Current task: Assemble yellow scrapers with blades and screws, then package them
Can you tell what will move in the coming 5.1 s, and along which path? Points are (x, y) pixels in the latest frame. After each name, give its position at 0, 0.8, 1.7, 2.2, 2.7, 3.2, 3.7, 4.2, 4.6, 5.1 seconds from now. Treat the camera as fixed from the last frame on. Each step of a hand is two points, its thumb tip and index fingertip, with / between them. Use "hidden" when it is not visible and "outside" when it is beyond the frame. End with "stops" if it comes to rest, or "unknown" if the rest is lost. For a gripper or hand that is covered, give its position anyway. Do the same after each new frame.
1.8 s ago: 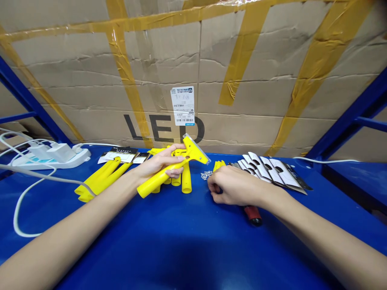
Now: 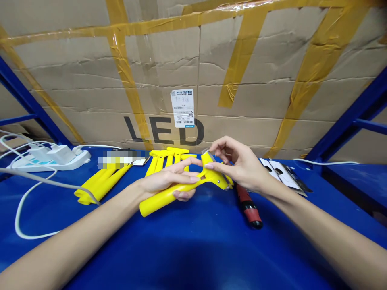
yellow scraper with blade: (187, 184) (180, 176) (175, 178) (174, 183) (174, 183) (174, 184) (177, 187) stops
red and black screwdriver: (247, 203) (247, 203) (253, 165) (261, 178) (262, 176) (264, 177) (257, 167) (255, 171) (256, 174) (259, 171)
small silver screw: (218, 182) (207, 165) (202, 163) (201, 168) stops
left hand: (200, 180)/(203, 169) (194, 165)/(193, 155) (191, 166)/(187, 155) (190, 171)/(185, 160) (190, 170)/(184, 159) (191, 170)/(186, 160) (196, 171)/(189, 160) (199, 174)/(190, 162) stops
right hand: (206, 166)/(211, 154) (222, 158)/(233, 161) (246, 169)/(242, 160) (256, 178)/(253, 174) (254, 177)/(252, 171) (255, 179)/(252, 172) (265, 172)/(260, 163) (270, 161)/(273, 168) (275, 158)/(274, 169) (276, 167)/(271, 160)

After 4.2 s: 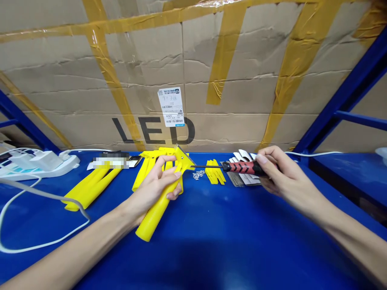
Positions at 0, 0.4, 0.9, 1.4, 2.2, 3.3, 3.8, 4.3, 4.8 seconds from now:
right hand: (255, 155)/(258, 163) (259, 152)/(260, 163) (258, 161)/(255, 155) (255, 156)/(252, 163) (254, 156)/(247, 166) (258, 157)/(257, 161) (248, 173)/(250, 159) (250, 163)/(250, 165) (247, 167)/(244, 169)

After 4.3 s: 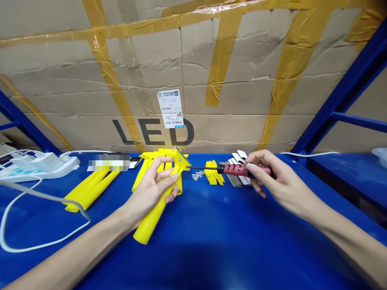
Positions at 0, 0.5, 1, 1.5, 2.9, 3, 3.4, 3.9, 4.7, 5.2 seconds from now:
yellow scraper with blade: (163, 192) (163, 191) (167, 195) (168, 197) (169, 198) (168, 197) (167, 192) (166, 194) (166, 194) (169, 197)
red and black screwdriver: (237, 169) (240, 171) (245, 166) (243, 169) (240, 169) (239, 169) (238, 168) (240, 166) (241, 163) (241, 167)
right hand: (247, 163)/(247, 166) (244, 167)/(242, 169) (249, 166)/(250, 162) (246, 170)/(249, 165) (259, 153)/(253, 161) (255, 159)/(250, 158) (256, 159)/(253, 159) (256, 163)/(252, 157) (256, 163)/(254, 157) (264, 151)/(258, 161)

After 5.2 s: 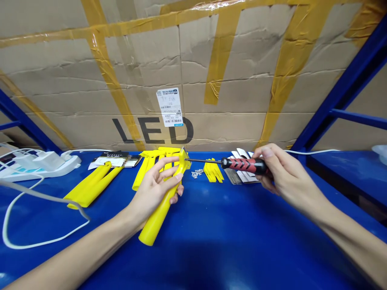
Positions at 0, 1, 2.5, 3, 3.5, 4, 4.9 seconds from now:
yellow scraper with blade: (167, 193) (169, 196) (166, 191) (166, 190) (167, 190) (168, 190) (189, 174)
red and black screwdriver: (239, 164) (243, 159) (234, 161) (236, 161) (237, 164) (242, 168) (237, 176)
left hand: (186, 172)/(180, 159) (190, 176)/(181, 166) (182, 169)/(175, 161) (185, 169)/(176, 159) (185, 167)/(178, 158) (190, 171)/(180, 161) (207, 157)/(197, 149)
right hand: (261, 148)/(255, 158) (256, 155)/(248, 153) (246, 157)/(247, 156) (250, 156)/(245, 159) (242, 159)/(238, 164) (242, 160)/(238, 173) (239, 179)/(234, 177)

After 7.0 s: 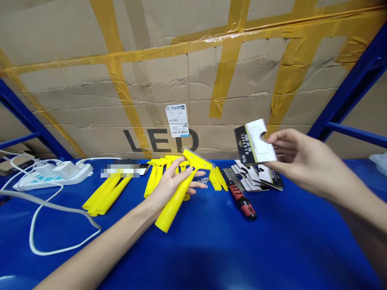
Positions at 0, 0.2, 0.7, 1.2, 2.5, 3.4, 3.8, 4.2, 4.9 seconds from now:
yellow scraper with blade: (182, 186) (176, 179) (171, 168) (177, 168) (209, 195) (180, 168) (143, 165) (115, 177) (122, 185)
black and white packaging card: (255, 143) (218, 159) (205, 179) (212, 177) (203, 188) (203, 145) (168, 148) (140, 162) (145, 168)
left hand: (195, 166)/(188, 157) (180, 161)/(182, 159) (167, 160)/(163, 159) (171, 163)/(170, 149) (184, 170)/(179, 166) (177, 174)/(179, 178) (139, 172)/(140, 170) (104, 183)/(97, 184) (121, 179)/(110, 176)
right hand: (259, 160)/(267, 145) (220, 180)/(228, 161) (202, 198)/(213, 182) (212, 178)/(218, 175) (195, 194)/(189, 174) (195, 139)/(204, 137) (160, 141)/(161, 136) (133, 156)/(127, 152) (132, 163)/(128, 161)

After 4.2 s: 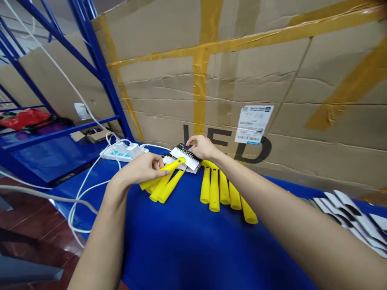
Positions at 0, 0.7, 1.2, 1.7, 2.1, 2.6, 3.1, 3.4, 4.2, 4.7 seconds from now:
yellow scraper with blade: (170, 168) (173, 176) (166, 174) stops
black and white packaging card: (186, 156) (188, 163) (174, 158) stops
yellow scraper handle: (206, 182) (206, 182) (206, 182) (209, 177) (208, 169) (210, 164) (272, 183) (298, 191) (273, 200) (270, 200)
left hand: (170, 174)/(162, 172) (181, 174)/(170, 166) (202, 176)/(201, 173) (214, 179)/(218, 177) (208, 177)/(218, 175) (211, 170)/(214, 169) (267, 194)/(296, 182) (311, 204)/(304, 185) (281, 211)/(273, 202) (280, 212)/(274, 202)
right hand: (191, 152)/(185, 147) (186, 157)/(182, 155) (217, 158)/(213, 158) (249, 186)/(240, 174) (251, 190)/(235, 173) (259, 191)/(246, 176) (315, 182)/(297, 166) (351, 200)/(335, 187) (362, 223)/(346, 214) (345, 225)/(326, 210)

